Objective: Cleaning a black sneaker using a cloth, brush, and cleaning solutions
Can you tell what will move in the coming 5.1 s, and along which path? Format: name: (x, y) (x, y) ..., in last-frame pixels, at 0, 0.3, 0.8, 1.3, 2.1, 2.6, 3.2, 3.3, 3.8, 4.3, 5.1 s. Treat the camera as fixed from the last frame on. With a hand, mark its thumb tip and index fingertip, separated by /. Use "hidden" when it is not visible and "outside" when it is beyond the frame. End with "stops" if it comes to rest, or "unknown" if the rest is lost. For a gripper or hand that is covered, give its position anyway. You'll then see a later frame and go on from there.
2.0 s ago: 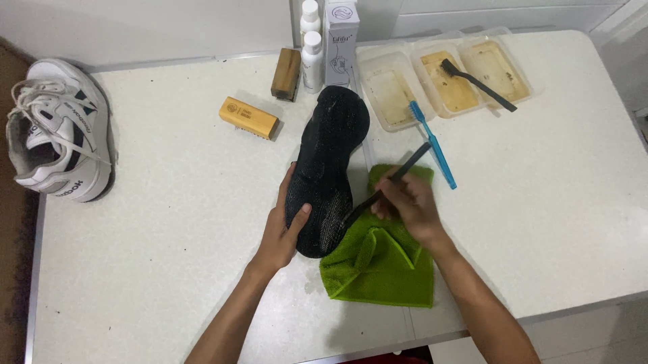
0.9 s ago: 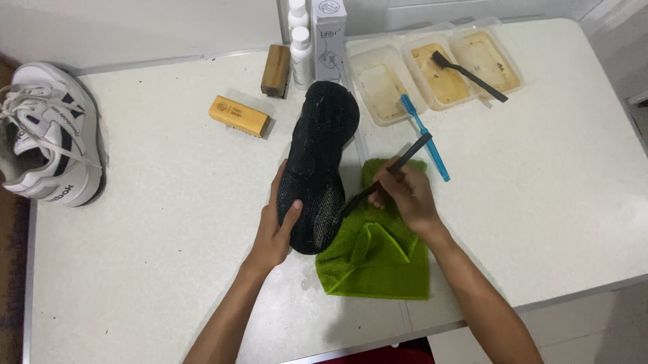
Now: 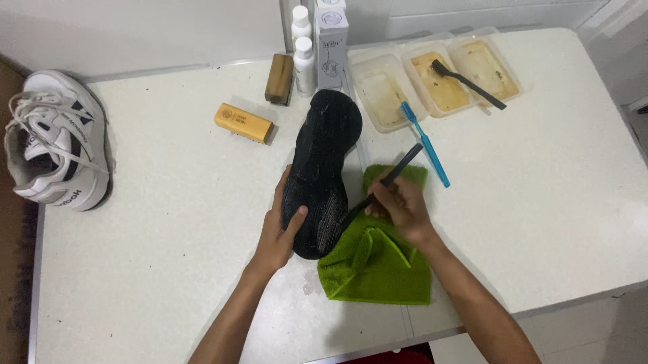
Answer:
black toothbrush-style brush: (383, 185) (377, 188) (389, 184) (388, 183) (378, 189) (372, 196) (455, 140) (445, 146) (449, 136) (426, 133) (422, 137)
right hand: (377, 187)/(370, 195) (374, 188)/(367, 196) (387, 183)/(380, 190) (385, 179)/(374, 190) (369, 191)/(361, 197) (368, 197)/(355, 199) (456, 142)/(443, 135) (446, 151)/(427, 145) (455, 156)/(431, 130) (437, 146)/(427, 130) (387, 177)/(393, 155)

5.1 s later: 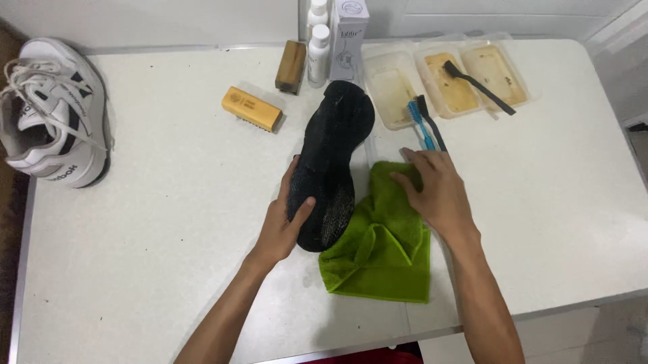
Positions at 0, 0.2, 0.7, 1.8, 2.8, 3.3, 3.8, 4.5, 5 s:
green microfiber cloth: (383, 241) (383, 241) (385, 240) (385, 227) (389, 227) (394, 227) stops
right hand: (394, 174)/(402, 152) (394, 179)/(407, 156) (379, 232)/(367, 217) (314, 268)/(300, 253) (336, 220)/(328, 207) (362, 241)/(350, 246) (335, 246)/(337, 244) (330, 251)/(336, 254) (324, 247)/(336, 262)

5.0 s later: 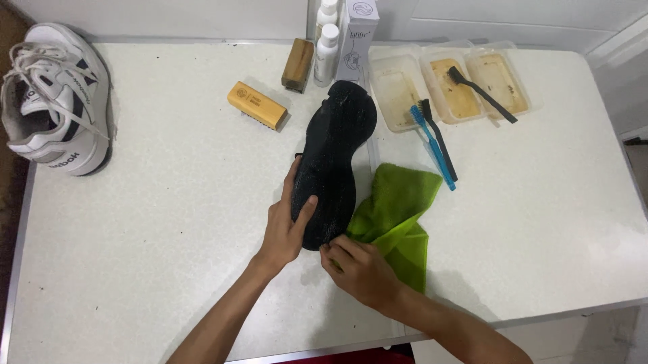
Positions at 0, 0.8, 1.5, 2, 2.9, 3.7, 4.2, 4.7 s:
black sneaker: (332, 165) (332, 165) (332, 165) (332, 165) (332, 166) (334, 171) (340, 202) (333, 204)
green microfiber cloth: (397, 224) (396, 224) (391, 230) (392, 230) (385, 238) (385, 238) (391, 240) (391, 240)
left hand: (312, 195)/(297, 157) (312, 196)/(297, 158) (310, 193)/(297, 155) (312, 192)/(298, 154) (316, 195)/(299, 155) (320, 199)/(302, 154) (319, 235)/(326, 173) (289, 211)/(321, 175)
right hand: (324, 245)/(335, 261) (322, 243)/(334, 260) (336, 236)/(336, 233) (331, 237)/(332, 222) (362, 195)/(373, 190) (370, 199)/(371, 201) (409, 169)/(406, 167) (379, 185)/(399, 197)

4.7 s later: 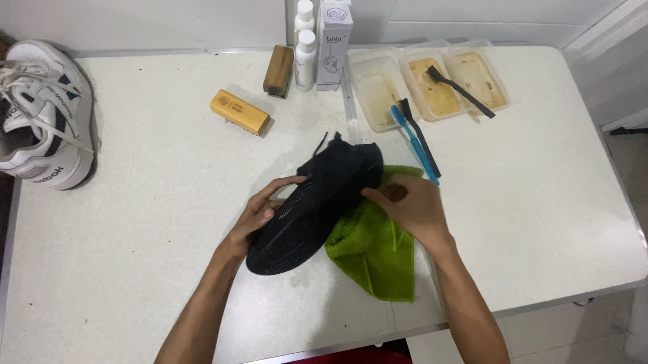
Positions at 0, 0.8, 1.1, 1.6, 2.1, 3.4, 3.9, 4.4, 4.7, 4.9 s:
left hand: (272, 213)/(304, 178) (278, 215)/(301, 182) (292, 230)/(308, 188) (294, 224)/(308, 187) (289, 203)/(300, 183) (286, 191)/(303, 180) (285, 191)/(301, 181) (286, 193)/(300, 181) (285, 192)/(301, 180) (290, 200)/(302, 183)
right hand: (362, 185)/(383, 196) (378, 175)/(386, 172) (370, 176)/(373, 174) (377, 172)/(377, 169) (371, 183)/(366, 184) (327, 221)/(332, 224) (324, 239)/(320, 238) (323, 244)/(317, 238) (321, 234)/(319, 234) (331, 231)/(330, 232)

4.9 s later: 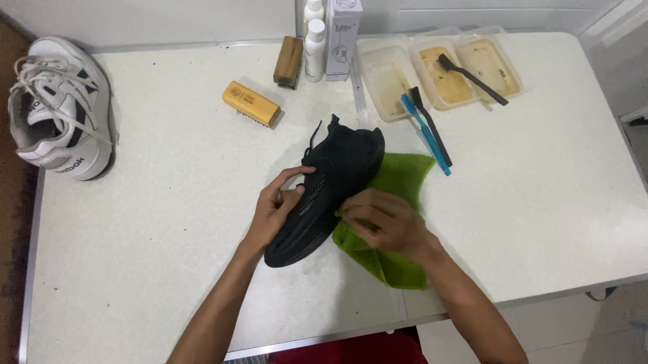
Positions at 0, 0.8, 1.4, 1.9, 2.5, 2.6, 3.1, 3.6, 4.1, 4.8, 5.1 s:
black sneaker: (327, 193) (320, 200) (311, 194) (312, 184) (327, 171) (328, 171) (321, 159) (321, 161) (319, 162) (317, 167) (315, 166)
black toothbrush-style brush: (432, 126) (432, 126) (432, 126) (432, 126) (432, 126) (432, 126) (431, 125) (433, 126) (430, 120) (436, 101) (460, 104)
left hand: (302, 187)/(313, 171) (310, 234)/(310, 199) (295, 206)/(298, 184) (287, 180)/(294, 166) (339, 248)/(310, 160) (322, 236)/(300, 154) (296, 220)/(290, 152) (308, 206)/(291, 150) (308, 196)/(290, 149) (307, 198)/(292, 149) (300, 197)/(288, 149)
right hand: (343, 216)/(342, 218) (373, 169)/(374, 169) (359, 187)/(356, 180) (326, 212)/(328, 216) (357, 185)/(358, 179) (383, 164)/(385, 157) (435, 136)/(439, 129) (430, 140)/(437, 131) (436, 131)/(437, 125) (459, 107)/(445, 102) (486, 108)/(474, 112)

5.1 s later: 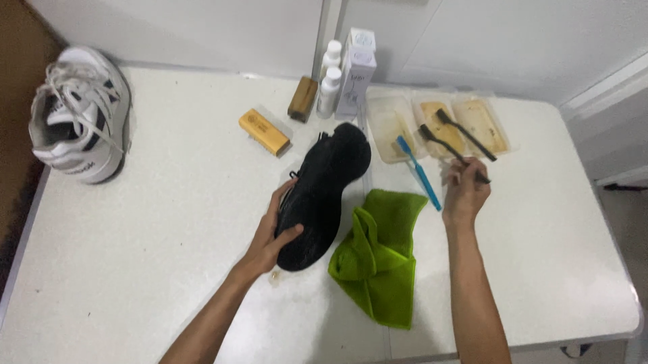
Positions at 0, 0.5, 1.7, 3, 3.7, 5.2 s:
black toothbrush-style brush: (455, 154) (440, 169) (368, 217) (370, 210) (366, 209) (373, 207)
left hand: (304, 225)/(296, 177) (298, 224)/(294, 175) (298, 210)/(296, 173) stops
right hand: (478, 160)/(467, 162) (465, 175)/(453, 176) (383, 194)/(368, 211) (361, 205)/(366, 209) (356, 209)/(363, 209) (365, 202)/(368, 207)

